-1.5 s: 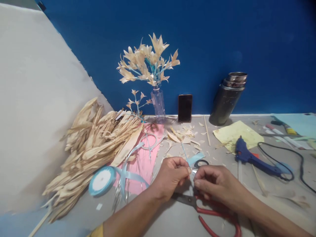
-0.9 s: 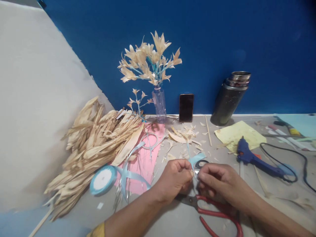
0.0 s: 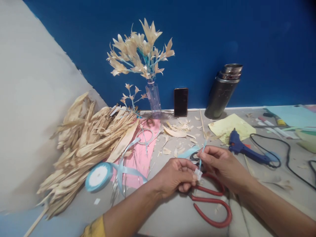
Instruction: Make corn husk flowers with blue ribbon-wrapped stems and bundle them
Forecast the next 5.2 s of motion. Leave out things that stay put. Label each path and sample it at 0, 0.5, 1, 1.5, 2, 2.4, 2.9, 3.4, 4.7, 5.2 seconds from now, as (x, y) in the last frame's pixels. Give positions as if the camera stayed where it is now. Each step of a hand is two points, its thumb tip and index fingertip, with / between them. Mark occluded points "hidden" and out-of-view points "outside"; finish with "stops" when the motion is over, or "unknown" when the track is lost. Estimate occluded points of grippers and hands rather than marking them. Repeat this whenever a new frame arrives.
corn husk flower with blue-wrapped stem: (202, 155) (208, 148) (207, 150) (202, 153) (202, 151) (163, 142) (143, 129) (140, 130) (149, 132) (149, 132)
short light blue ribbon strip: (189, 153) (189, 153) (189, 153) (189, 153) (189, 153) (189, 153) (189, 153) (189, 153) (189, 153) (198, 167)
left hand: (200, 179)/(197, 172) (181, 151)/(177, 153) (182, 157)/(178, 156) (198, 163)/(194, 169) (200, 168)/(193, 170) (163, 150)/(159, 155) (140, 144)/(141, 146) (137, 142)/(140, 143) (177, 154)/(180, 158) (197, 161)/(191, 164)
right hand: (199, 153)/(204, 164) (206, 147)/(207, 153) (207, 146)/(205, 152) (201, 152)/(202, 159) (199, 153)/(199, 160) (197, 156)/(198, 164) (204, 148)/(204, 164) (205, 144)/(207, 160) (206, 145)/(210, 156) (201, 165)/(199, 168)

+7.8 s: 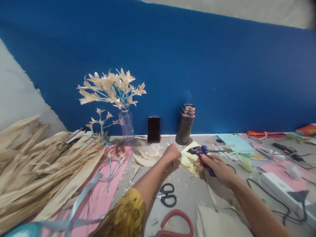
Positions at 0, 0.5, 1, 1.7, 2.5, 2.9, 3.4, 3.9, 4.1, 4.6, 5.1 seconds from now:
short light blue ribbon strip: (183, 155) (183, 156) (183, 155) (182, 151) (185, 157) (179, 185) (184, 174) (180, 181) (179, 182) (177, 190) (175, 189)
blue hot glue gun: (202, 155) (199, 155) (197, 154) (208, 157) (210, 171) (212, 179) stops
corn husk flower on wire stem: hidden hidden hidden hidden hidden hidden hidden hidden (126, 183) (170, 165) (170, 165)
left hand: (180, 157)/(179, 156) (180, 159)/(179, 157) (180, 159)/(179, 157) (181, 153)/(179, 155) (188, 162)/(180, 162) (179, 177)/(171, 177) (119, 195)/(120, 199) (120, 193)/(120, 201) (125, 181)/(125, 189) (174, 192)/(168, 188) (176, 195)/(169, 184)
right hand: (200, 154)/(200, 166) (197, 153)/(200, 167) (195, 154)/(203, 168) (208, 161)/(209, 164) (184, 162)/(185, 166) (174, 169)/(176, 172) (181, 163)/(183, 172) (176, 168)/(181, 180) (174, 171)/(178, 181) (173, 174)/(174, 181) (174, 175)/(176, 183)

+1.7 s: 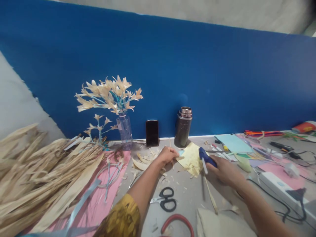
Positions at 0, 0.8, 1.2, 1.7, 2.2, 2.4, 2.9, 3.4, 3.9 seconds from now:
short light blue ribbon strip: (181, 153) (183, 160) (177, 188) (183, 177) (178, 183) (177, 185) (175, 193) (173, 192) (173, 193)
blue hot glue gun: (206, 159) (209, 172) (210, 180) stops
corn husk flower on wire stem: hidden hidden hidden hidden hidden (125, 188) (168, 168) stops
left hand: (179, 155)/(178, 157) (185, 164)/(178, 165) (177, 180)/(170, 180) (118, 201)/(119, 205) (119, 199)/(119, 207) (123, 186)/(123, 194) (172, 196)/(167, 192) (174, 198)/(168, 187) (175, 202)/(168, 192)
right hand: (206, 163)/(208, 165) (181, 164)/(183, 168) (172, 172)/(174, 175) (179, 166)/(181, 175) (174, 171)/(180, 183) (173, 174)/(177, 184) (171, 177)/(173, 185) stops

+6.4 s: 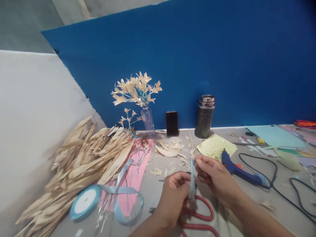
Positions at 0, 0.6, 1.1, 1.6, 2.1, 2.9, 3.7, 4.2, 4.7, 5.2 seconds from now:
short light blue ribbon strip: (192, 178) (191, 178) (196, 179) (196, 181) (192, 178) (189, 171) (193, 192) (181, 177) (181, 181) (182, 181)
corn husk flower on wire stem: (192, 158) (190, 159) (193, 161) (191, 163) (186, 161) (188, 164) (178, 169) (175, 170) (177, 169) (178, 169)
left hand: (194, 183)/(194, 182) (187, 182)/(189, 183) (192, 187)/(193, 188) unknown
right hand: (195, 159)/(197, 167) (192, 162)/(194, 172) (195, 164)/(199, 172) (195, 166)/(196, 176) (193, 168)/(190, 173) (188, 171)/(190, 174) (184, 178)/(188, 185) (181, 180)/(181, 182) (184, 178)/(180, 178) (186, 177)/(180, 178)

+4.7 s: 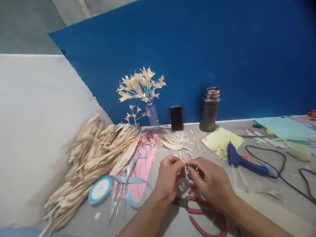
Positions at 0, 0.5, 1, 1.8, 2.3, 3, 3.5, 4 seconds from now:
short light blue ribbon strip: (187, 170) (188, 170) (198, 174) (201, 175) (200, 178) (190, 167) (187, 166) (188, 160)
corn husk flower on wire stem: (183, 160) (184, 159) (185, 159) (187, 158) (185, 159) (182, 159) (182, 160) (181, 153)
left hand: (188, 161)/(180, 166) (186, 160)/(182, 165) (188, 164)/(185, 165) (186, 162)/(183, 167) (192, 165)/(187, 168) (187, 161)/(183, 170) (184, 159)/(180, 164) (191, 166)/(190, 170)
right hand: (190, 167)/(186, 168) (191, 167)/(186, 168) (190, 165)/(189, 170) (192, 163)/(192, 167) (189, 164)/(192, 168) (192, 164)/(194, 172) (190, 167)/(189, 173) (192, 165)/(193, 170)

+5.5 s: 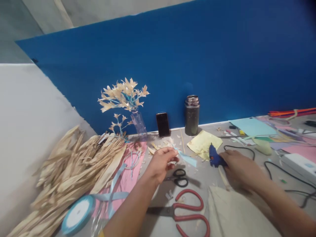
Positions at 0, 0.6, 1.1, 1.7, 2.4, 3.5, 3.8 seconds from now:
short light blue ribbon strip: (189, 160) (197, 149) (193, 147) (195, 145) (196, 145) (193, 144) (193, 144)
blue hot glue gun: (216, 159) (220, 158) (232, 142) (215, 149) (216, 149) (216, 149) (211, 162)
corn husk flower on wire stem: (178, 151) (188, 142) (184, 141) (188, 139) (188, 138) (184, 138) (184, 137)
left hand: (181, 151)/(176, 154) (190, 144)/(187, 143) (189, 143)/(185, 143) (192, 142)/(188, 146) (192, 142)/(189, 145) (188, 140)/(184, 142) (188, 140)/(184, 141)
right hand: (229, 164)/(221, 162) (226, 162)/(223, 157) (232, 143)/(224, 147) (217, 151)/(216, 163) (218, 152)/(219, 164) (219, 155)/(219, 158) (219, 160)/(214, 154)

